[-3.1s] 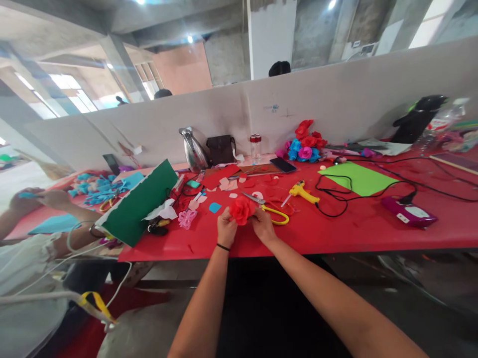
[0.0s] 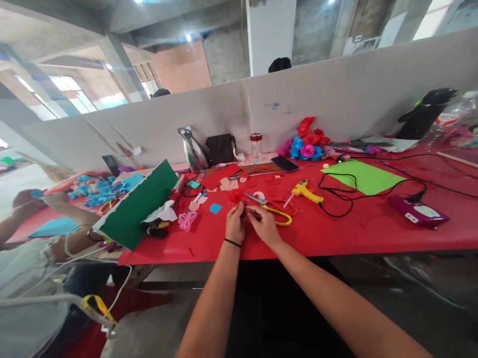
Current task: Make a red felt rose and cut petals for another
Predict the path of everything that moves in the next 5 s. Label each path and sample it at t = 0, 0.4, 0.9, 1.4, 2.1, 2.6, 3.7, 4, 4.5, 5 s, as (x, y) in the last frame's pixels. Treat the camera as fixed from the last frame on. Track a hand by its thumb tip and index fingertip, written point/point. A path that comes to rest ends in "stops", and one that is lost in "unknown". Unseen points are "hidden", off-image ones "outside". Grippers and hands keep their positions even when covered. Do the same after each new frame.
red felt rose: (236, 197) (236, 198) (236, 201) (248, 209) (249, 207) (246, 202) (228, 194) (229, 193) (236, 195) (241, 200)
left hand: (244, 203)/(245, 203) (246, 204)/(244, 207) (245, 208)/(242, 207) (253, 218)/(250, 210) (252, 214)/(245, 202) (247, 212)/(243, 207) (233, 202)/(230, 205) (233, 202)/(231, 206) (240, 202)/(237, 207) unknown
right hand: (248, 213)/(243, 208) (250, 212)/(244, 208) (248, 212)/(247, 208) (248, 217)/(249, 215) (250, 213)/(249, 211) (248, 210)/(247, 214) (256, 220)/(249, 221) (256, 219)/(250, 219) (242, 213)/(239, 217) (247, 213)/(245, 214)

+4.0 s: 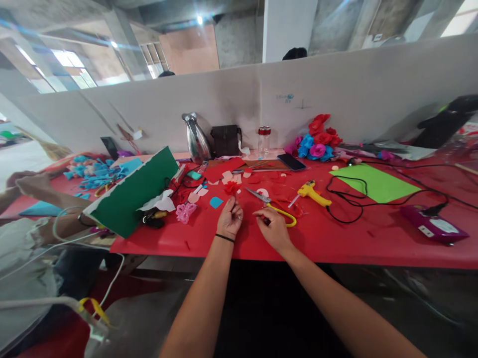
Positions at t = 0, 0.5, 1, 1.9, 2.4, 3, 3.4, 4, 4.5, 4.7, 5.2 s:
red felt rose: (232, 188) (240, 190) (244, 196) (247, 197) (247, 199) (245, 197) (239, 193) (239, 197) (238, 193) (239, 194) (254, 197)
right hand: (259, 217)/(252, 217) (244, 210)/(241, 213) (249, 210)/(247, 211) (253, 207)/(255, 212) (253, 206)/(257, 216) (273, 203)/(268, 214) (259, 224)/(259, 233) (257, 226)/(258, 236) stops

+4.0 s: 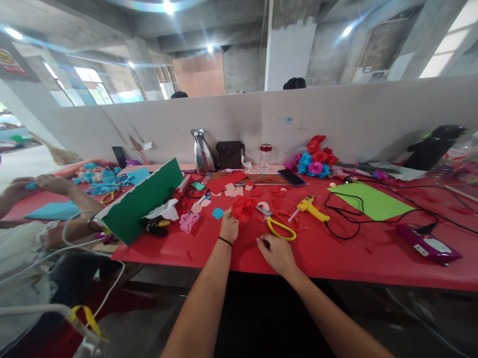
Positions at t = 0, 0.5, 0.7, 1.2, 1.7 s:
red felt rose: (243, 209) (241, 205) (242, 206) (256, 209) (247, 199)
right hand: (258, 238)/(260, 248) (259, 239)/(259, 248) (258, 239)/(259, 248) (259, 240)/(260, 249) (279, 226)/(276, 229)

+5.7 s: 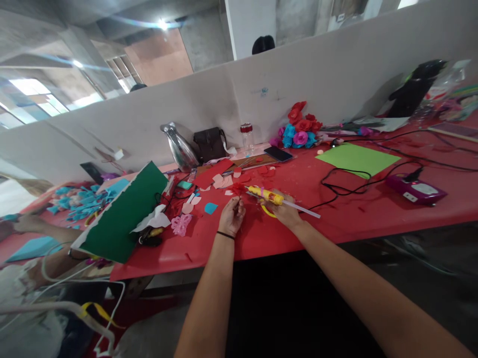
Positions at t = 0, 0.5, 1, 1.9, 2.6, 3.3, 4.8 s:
red felt rose: (238, 189) (241, 189) (240, 188) (239, 187) (238, 189) (238, 188) (217, 189)
yellow hot glue gun: hidden (262, 200) (263, 199) (264, 198) (263, 201) (264, 198) (309, 182)
left hand: (241, 196)/(239, 200) (242, 197)/(241, 200) (241, 197)/(241, 200) (239, 197)/(239, 200) (238, 197)/(238, 200) (238, 197)/(239, 199) (224, 197)/(222, 201)

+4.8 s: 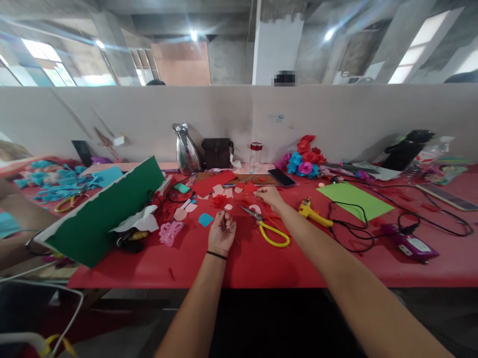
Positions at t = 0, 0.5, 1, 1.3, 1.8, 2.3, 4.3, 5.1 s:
red felt rose: (220, 202) (235, 202) (244, 207) (245, 208) (245, 208) (247, 208) (243, 210) (234, 203)
red felt petal: (256, 195) (266, 206) (252, 218) (251, 218) (251, 215) hidden hidden hidden
left hand: (225, 212)/(222, 215) (236, 211)/(234, 215) (246, 214)/(241, 219) (246, 214)/(242, 218) (247, 215)/(242, 219) (248, 216)/(243, 221) (245, 216)/(242, 218) (237, 211)/(232, 214)
right hand: (252, 192)/(254, 197) (262, 209)/(266, 214) (254, 227)/(258, 225) (255, 221)/(255, 220) (256, 217)/(254, 216) (252, 212)/(251, 213) (259, 212)/(257, 215) (238, 209)/(244, 203)

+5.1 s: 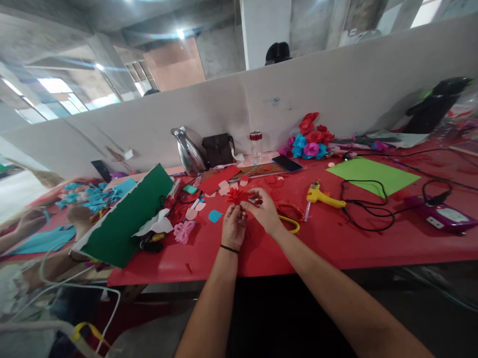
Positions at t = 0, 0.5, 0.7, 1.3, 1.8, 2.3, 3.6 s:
red felt rose: (237, 197) (237, 196) (237, 196) (238, 197) (242, 202) (244, 214) (267, 201)
left hand: (240, 204)/(237, 208) (243, 205)/(238, 207) (244, 206)/(238, 208) (243, 206)/(237, 208) (246, 210)/(244, 206) (250, 218)/(243, 211) (276, 220)/(272, 220)
right hand: (241, 202)/(247, 196) (245, 198)/(248, 197) (245, 199)/(247, 200) (247, 205)/(253, 202) (247, 208)/(245, 205) (267, 220)/(258, 201) (275, 218)/(273, 211)

